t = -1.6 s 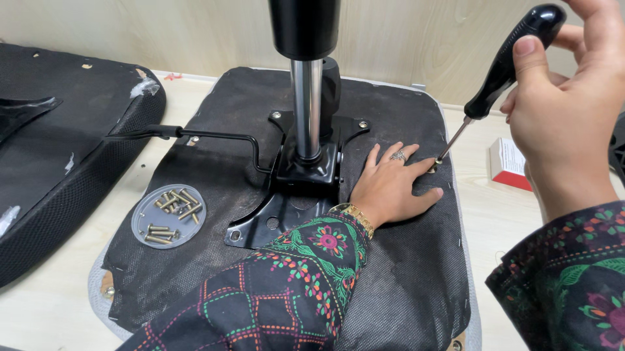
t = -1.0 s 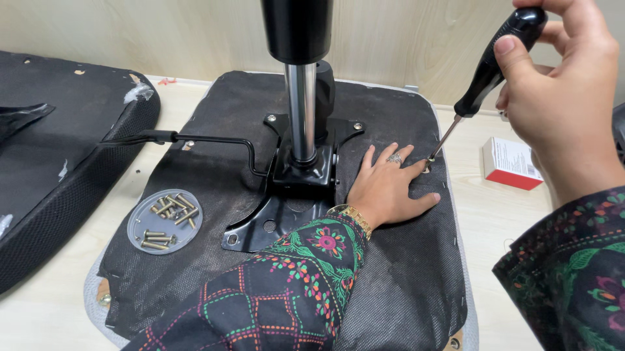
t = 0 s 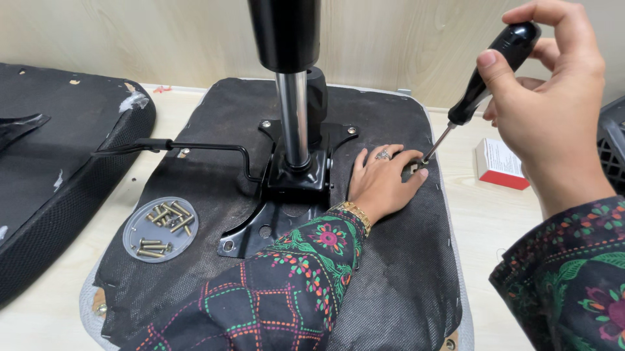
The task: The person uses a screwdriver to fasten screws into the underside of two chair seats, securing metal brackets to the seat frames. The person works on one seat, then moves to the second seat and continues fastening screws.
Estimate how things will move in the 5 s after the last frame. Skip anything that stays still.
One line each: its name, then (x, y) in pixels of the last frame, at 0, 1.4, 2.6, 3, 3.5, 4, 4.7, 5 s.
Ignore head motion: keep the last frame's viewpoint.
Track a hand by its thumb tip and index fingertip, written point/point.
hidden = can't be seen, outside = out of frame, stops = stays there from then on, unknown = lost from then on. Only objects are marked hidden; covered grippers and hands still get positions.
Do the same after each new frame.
black-handled screwdriver: (474, 96) (466, 94) (467, 87) (476, 91) (478, 91) (475, 92) (505, 73) (533, 128)
left hand: (427, 174)/(420, 158) (419, 175)/(418, 167) (420, 181)/(421, 158) (421, 185)/(417, 165) (421, 187)/(415, 168) (431, 178)/(425, 165) (425, 158)/(416, 159) (407, 158)/(410, 162)
right hand: (479, 58)/(516, 19) (475, 46)/(503, 18) (483, 45)/(497, 5) (490, 40)/(505, 15) (490, 52)/(517, 16) (488, 48)/(508, 11) (549, 28)/outside outside/(617, 94)

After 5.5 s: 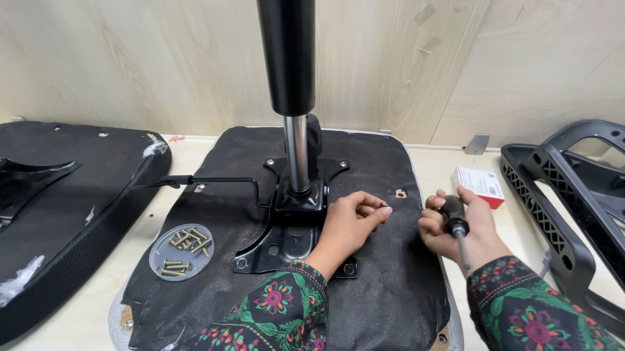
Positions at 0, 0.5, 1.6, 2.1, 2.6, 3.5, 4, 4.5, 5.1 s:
black-handled screwdriver: (457, 224) (411, 269) (300, 271) (264, 270) (244, 244) (170, 161) (33, 201) outside outside
brass screw: (375, 199) (364, 220) (244, 230) hidden hidden hidden hidden hidden hidden
brass screw: (129, 324) (129, 324) (129, 324) (129, 324) (129, 324) (129, 324) (138, 261) (126, 284) (123, 313)
left hand: (389, 209)/(382, 207) (366, 223)/(369, 223) (238, 234)/(257, 233) (205, 211)/(223, 213) (180, 192)/(184, 189) (150, 177)/(161, 166) (110, 232)/(139, 221) (88, 197)/(134, 228) (132, 216)/(148, 239)
right hand: (458, 186)/(442, 194) (405, 206)/(400, 220) (270, 212)/(278, 217) (242, 188)/(251, 214) (238, 173)/(245, 183) (165, 65)/(185, 105) outside/(9, 81) outside outside/(11, 210)

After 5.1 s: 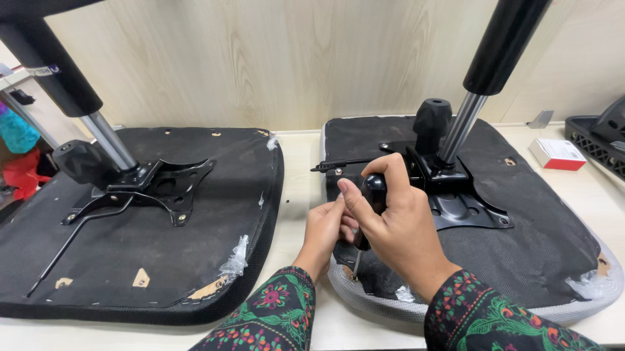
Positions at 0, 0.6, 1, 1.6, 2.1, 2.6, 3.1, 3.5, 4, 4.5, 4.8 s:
black-handled screwdriver: (365, 226) (377, 199) (357, 220) (347, 213) (349, 215) (363, 220) (358, 219) (357, 218) stops
left hand: (342, 195)/(355, 215) (356, 216)/(341, 194) (349, 220)/(345, 194) (340, 211)/(337, 202) (338, 213)/(337, 198) (338, 213)/(341, 196) (339, 213)/(337, 195) (335, 197)/(337, 190) (336, 199)/(333, 190) (338, 199)/(334, 189) (341, 205)/(341, 191)
right hand: (346, 185)/(368, 176) (357, 164)/(358, 196) (334, 165)/(348, 193) (334, 154)/(326, 176) (332, 178)/(331, 162) (356, 182)/(351, 158) (345, 177)/(343, 150) (343, 173)/(345, 160) (331, 170)/(338, 160) (331, 174)/(340, 167) (339, 170)/(343, 157)

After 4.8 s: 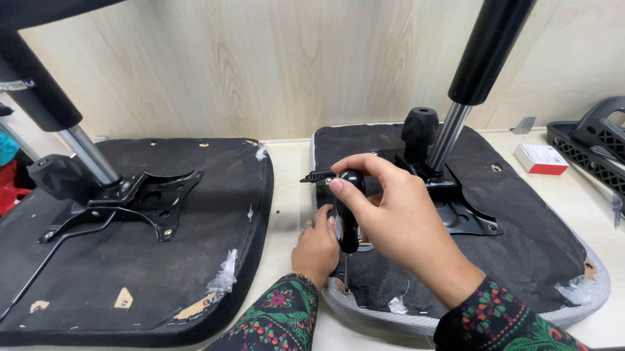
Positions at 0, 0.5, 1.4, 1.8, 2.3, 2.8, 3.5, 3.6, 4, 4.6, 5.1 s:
black-handled screwdriver: (349, 232) (355, 239) (355, 250) (350, 247) (358, 241) (364, 242) (357, 242) stops
brass screw: (347, 292) (349, 299) (345, 305) (339, 301) (344, 295) (349, 295) (345, 297) stops
left hand: (330, 221)/(329, 207) (333, 233)/(333, 198) (346, 237)/(327, 209) (350, 248)/(327, 214) (362, 264)/(327, 214) (377, 257)/(322, 212) (371, 260)/(333, 215) stops
right hand: (333, 186)/(336, 173) (348, 190)/(345, 179) (350, 208)/(351, 189) (339, 200)/(343, 193) (351, 190)/(356, 184) (354, 197)/(361, 194) (350, 197)/(358, 172) (347, 196)/(355, 178) (352, 193)/(356, 167) (350, 190)/(350, 173) (350, 189)/(348, 172)

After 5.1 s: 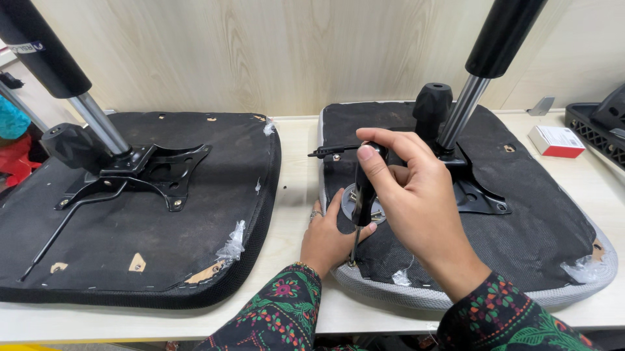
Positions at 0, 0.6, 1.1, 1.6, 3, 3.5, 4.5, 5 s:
left hand: (375, 229)/(340, 187) (375, 230)/(339, 189) (375, 229)/(339, 190) (374, 230)/(340, 190) (332, 207)/(318, 199) stops
right hand: (361, 154)/(359, 139) (354, 164)/(357, 148) (356, 164)/(359, 143) (360, 160)/(363, 142) (371, 152)/(368, 150) (369, 151)/(364, 147) (371, 153)/(370, 140) (375, 155)/(376, 142)

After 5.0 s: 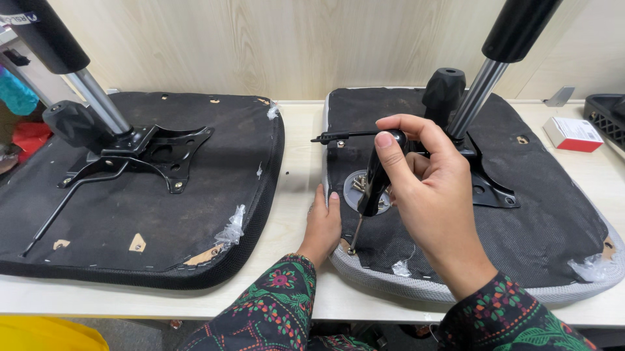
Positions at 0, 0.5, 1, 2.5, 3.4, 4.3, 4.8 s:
left hand: (334, 194)/(322, 185) (333, 194)/(323, 184) (333, 193)/(322, 183) (332, 193)/(322, 183) (338, 190)/(323, 209) stops
right hand: (378, 141)/(380, 127) (380, 138)/(380, 123) (373, 140)/(373, 125) (370, 137)/(367, 122) (364, 148)/(370, 129) (357, 136)/(359, 124) (353, 134)/(355, 131)

